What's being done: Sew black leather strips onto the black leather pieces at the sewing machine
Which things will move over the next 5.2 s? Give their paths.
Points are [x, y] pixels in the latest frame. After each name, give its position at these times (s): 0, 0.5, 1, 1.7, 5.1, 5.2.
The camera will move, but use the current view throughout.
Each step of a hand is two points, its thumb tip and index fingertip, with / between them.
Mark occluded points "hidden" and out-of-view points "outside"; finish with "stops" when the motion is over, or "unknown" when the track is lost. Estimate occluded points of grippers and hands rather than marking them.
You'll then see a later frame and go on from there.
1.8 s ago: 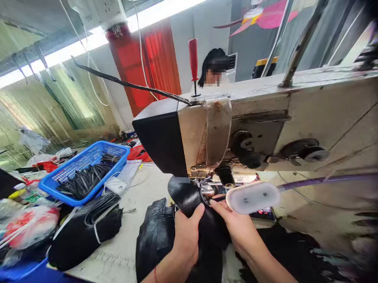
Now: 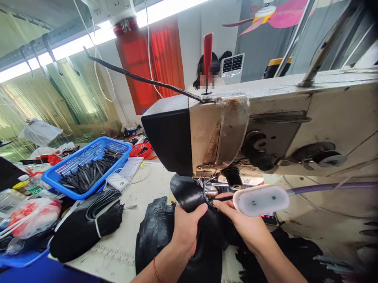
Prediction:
black leather piece with strip trim: [200, 211] [200, 211] [200, 212] [205, 211] [196, 204] [196, 204]
left hand: [209, 204]/[204, 194] [210, 202]/[206, 193] [208, 201]/[202, 195] [211, 204]/[207, 198] [206, 204]/[201, 187] [206, 202]/[200, 186]
right hand: [213, 202]/[218, 194] [213, 200]/[218, 197] [216, 198]/[217, 203] [219, 208]/[221, 213] unknown

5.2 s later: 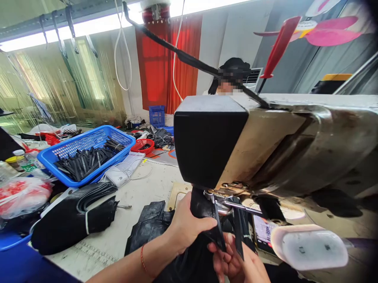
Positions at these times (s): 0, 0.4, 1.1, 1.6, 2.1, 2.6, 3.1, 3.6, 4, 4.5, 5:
black leather piece with strip trim: [204, 220] [202, 206] [198, 192] [198, 186] [173, 181] outside outside outside outside outside outside
left hand: [215, 221]/[209, 200] [212, 214]/[208, 209] [210, 201]/[206, 201] [208, 198]/[201, 196] [182, 181]/[180, 179] [125, 244]/[148, 253] outside/[155, 266] outside/[158, 273] [152, 281]/[159, 269] [156, 282]/[162, 270] [164, 280]/[169, 261]
right hand: [223, 229]/[214, 239] [212, 220]/[213, 237] [219, 216]/[214, 221] unknown

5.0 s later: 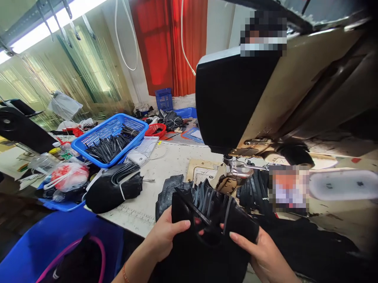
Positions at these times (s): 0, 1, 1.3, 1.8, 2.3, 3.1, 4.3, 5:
black leather piece with strip trim: [210, 248] [210, 245] [210, 245] [201, 235] [209, 239] [211, 240] [208, 236] [205, 231]
left hand: [194, 225]/[196, 214] [195, 225]/[195, 211] [194, 231]/[195, 214] [189, 201]/[182, 189] [193, 198]/[191, 186] [193, 197]/[191, 184] [195, 191]/[198, 188] [208, 192]/[214, 193]

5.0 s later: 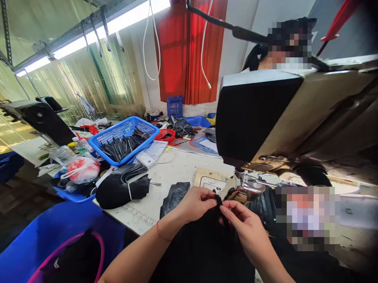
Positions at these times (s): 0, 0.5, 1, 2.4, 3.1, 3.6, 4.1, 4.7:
black leather piece with strip trim: [210, 244] [213, 242] [210, 239] [204, 237] [204, 237] [204, 237] [204, 237] [208, 242]
pile of black leather strips: [307, 263] [307, 263] [307, 263] outside [297, 269] [311, 266] stops
left hand: [217, 203]/[222, 205] [211, 199]/[211, 189] [203, 221]/[195, 198] [293, 253]/[298, 253] outside/[297, 281] unknown
right hand: [220, 206]/[220, 205] [234, 219]/[228, 224] [231, 218]/[227, 212] [328, 275]/[300, 261] unknown

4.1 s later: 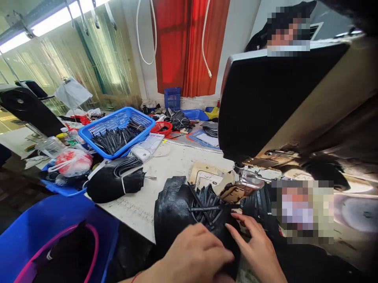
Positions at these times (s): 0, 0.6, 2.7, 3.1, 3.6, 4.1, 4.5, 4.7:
black leather piece with strip trim: [198, 222] [202, 236] [186, 238] [178, 236] [179, 235] [180, 234] [180, 230] [180, 231]
thread snips: hidden hidden [210, 221] [195, 215] stops
left hand: outside/[236, 271] [186, 207]/[177, 182] [188, 211]/[185, 201] [186, 209]/[184, 201] [187, 211]/[185, 205] [185, 210]/[184, 204] stops
right hand: [230, 224]/[231, 216] [238, 218]/[239, 216] [206, 226]/[202, 210] [197, 215]/[194, 205] [193, 213]/[194, 209] stops

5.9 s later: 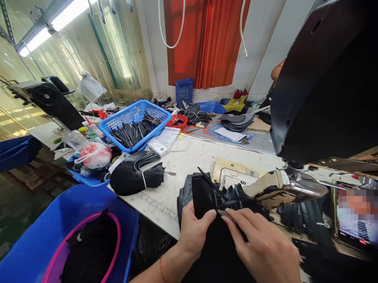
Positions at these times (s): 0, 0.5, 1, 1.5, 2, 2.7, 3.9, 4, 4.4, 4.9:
black leather piece with strip trim: [216, 236] [216, 235] [216, 235] [217, 235] [220, 239] [219, 239] [227, 235] [238, 241] [243, 248] [239, 247]
thread snips: [228, 216] [227, 215] [226, 215] [227, 214] [226, 214] [227, 216] outside [266, 272] outside [259, 234]
left hand: [218, 209]/[215, 203] [217, 208]/[213, 203] [218, 209]/[215, 204] [217, 210]/[214, 203] [219, 211]/[217, 205] [218, 211]/[216, 206] [230, 212]/[227, 216] [241, 219]/[235, 224] [243, 222]/[238, 229] [238, 215]/[235, 220]
right hand: [229, 215]/[228, 209] [228, 215]/[228, 210] [229, 215]/[228, 211] [232, 214]/[229, 211] [231, 212]/[231, 215] [234, 216]/[229, 214] [260, 250]/[240, 234] [271, 245]/[250, 229] [293, 269]/[258, 243] [265, 236]/[255, 221]

